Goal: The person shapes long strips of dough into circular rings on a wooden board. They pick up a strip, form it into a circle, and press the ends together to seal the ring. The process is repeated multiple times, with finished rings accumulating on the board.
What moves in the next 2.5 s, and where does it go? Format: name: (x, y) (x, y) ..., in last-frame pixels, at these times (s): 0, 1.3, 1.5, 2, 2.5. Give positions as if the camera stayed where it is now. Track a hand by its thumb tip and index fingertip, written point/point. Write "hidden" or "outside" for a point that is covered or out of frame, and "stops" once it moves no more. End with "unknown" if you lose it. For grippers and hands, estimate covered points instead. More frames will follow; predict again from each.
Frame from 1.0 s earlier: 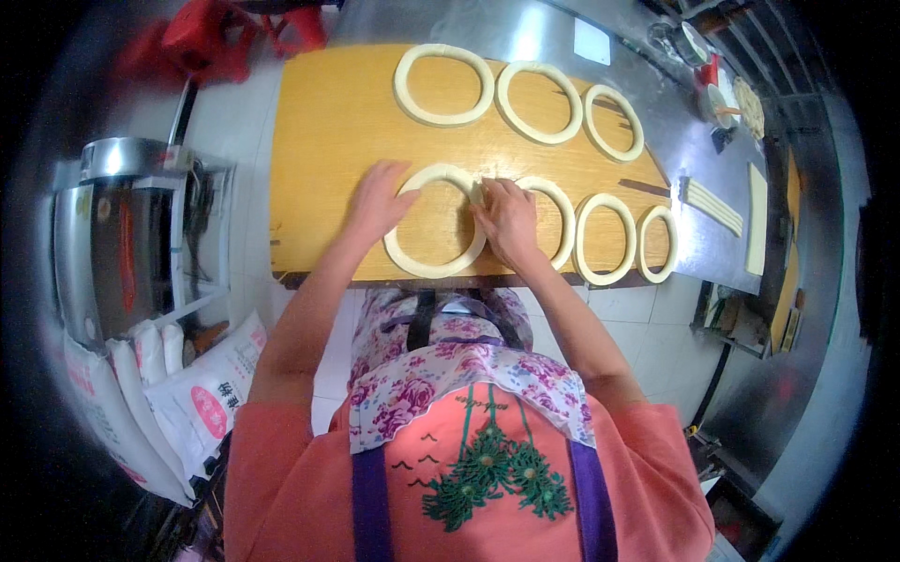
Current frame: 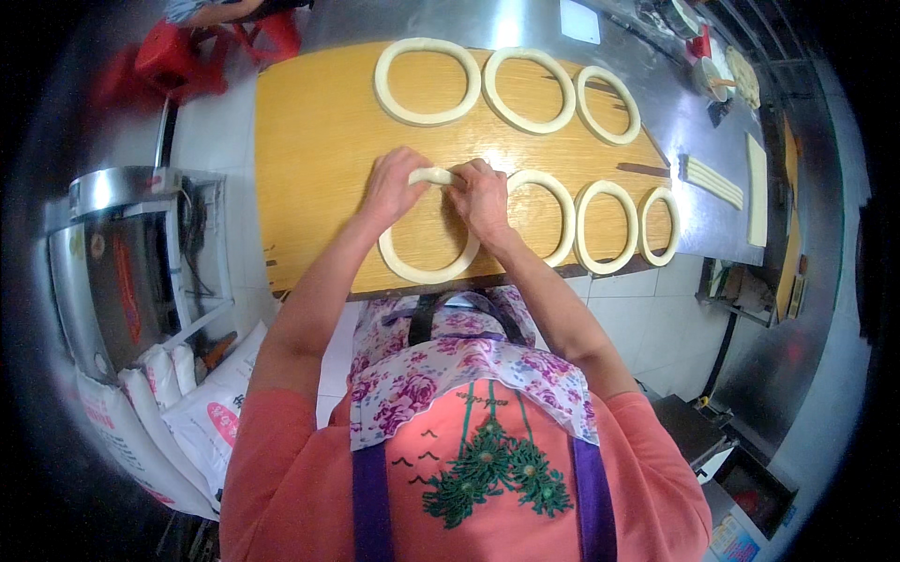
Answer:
left hand: (426, 182)/(425, 168) (425, 187)/(430, 159) (400, 196)/(400, 170) (408, 273)/(410, 259) (433, 290)/(441, 274)
right hand: (450, 189)/(453, 174) (466, 197)/(467, 169) (474, 219)/(481, 184) (459, 274)/(453, 259) (486, 256)/(487, 239)

